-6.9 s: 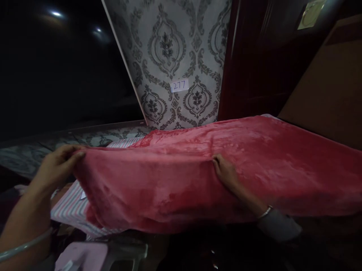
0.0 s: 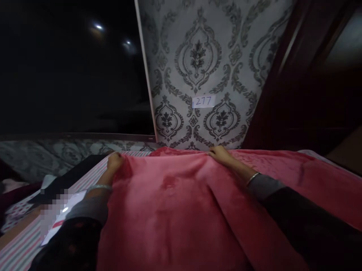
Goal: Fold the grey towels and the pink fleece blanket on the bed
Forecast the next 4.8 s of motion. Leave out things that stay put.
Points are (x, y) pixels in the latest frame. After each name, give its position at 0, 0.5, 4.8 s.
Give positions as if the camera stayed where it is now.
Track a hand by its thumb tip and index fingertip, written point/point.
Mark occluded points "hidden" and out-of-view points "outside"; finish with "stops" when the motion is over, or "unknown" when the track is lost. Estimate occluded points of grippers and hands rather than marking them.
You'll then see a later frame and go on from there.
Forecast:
pink fleece blanket: (212, 203) (211, 203) (246, 186)
left hand: (128, 154)/(123, 155) (207, 166)/(209, 166) (270, 217)/(263, 206)
right hand: (208, 152)/(209, 156) (210, 167)/(203, 163) outside

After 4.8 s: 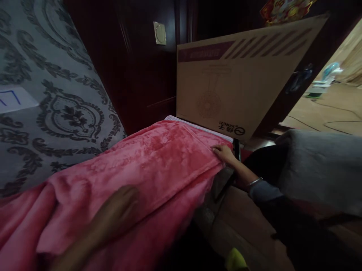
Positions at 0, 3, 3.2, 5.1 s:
pink fleece blanket: (119, 188) outside outside (121, 198)
left hand: (138, 201)/(136, 194) (94, 224)/(107, 214) outside/(18, 228) unknown
right hand: (212, 149)/(210, 149) (213, 141)/(220, 140) (230, 108)/(235, 102) (216, 137)/(214, 136)

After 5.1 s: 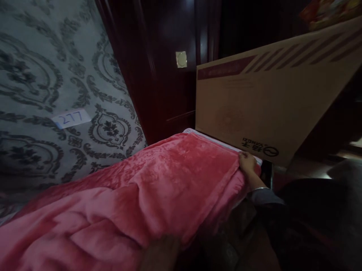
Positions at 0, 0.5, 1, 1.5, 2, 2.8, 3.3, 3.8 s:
pink fleece blanket: (136, 203) (140, 218) (138, 218) (140, 218) (147, 203) (178, 178) (184, 172) (184, 175)
right hand: (240, 155)/(237, 154) (238, 157)/(240, 156) (238, 157)/(240, 157) (237, 157)/(239, 157) (237, 155)/(237, 154) (234, 152)/(236, 149) (242, 145)/(243, 142) (240, 149)/(241, 146)

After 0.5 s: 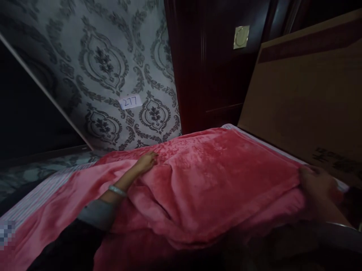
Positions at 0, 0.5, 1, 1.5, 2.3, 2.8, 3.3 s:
pink fleece blanket: (170, 192) (168, 192) (170, 192) (177, 183) (209, 170) (217, 165) (215, 169)
left hand: (156, 159)/(160, 157) (149, 170)/(148, 170) (142, 161)/(139, 165) (178, 151)/(176, 150) (223, 134)/(220, 130) (233, 118)/(231, 118) unknown
right hand: (300, 167)/(303, 167) (299, 167)/(302, 168) (298, 167)/(301, 167) (300, 164)/(299, 163) (294, 160)/(298, 157) (314, 154)/(316, 150) (307, 158)/(309, 155)

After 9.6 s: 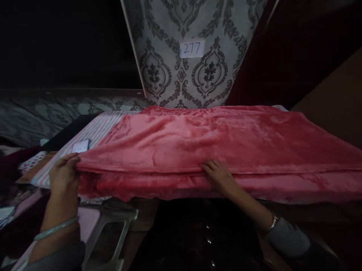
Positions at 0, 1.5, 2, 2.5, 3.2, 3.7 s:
pink fleece blanket: (218, 151) (190, 155) (190, 156) (198, 154) (197, 154) (184, 151)
left hand: (83, 155)/(77, 156) (90, 172)/(87, 172) (91, 169)/(89, 169) (96, 175)/(90, 179) (88, 175)/(86, 179) (90, 176)/(91, 176)

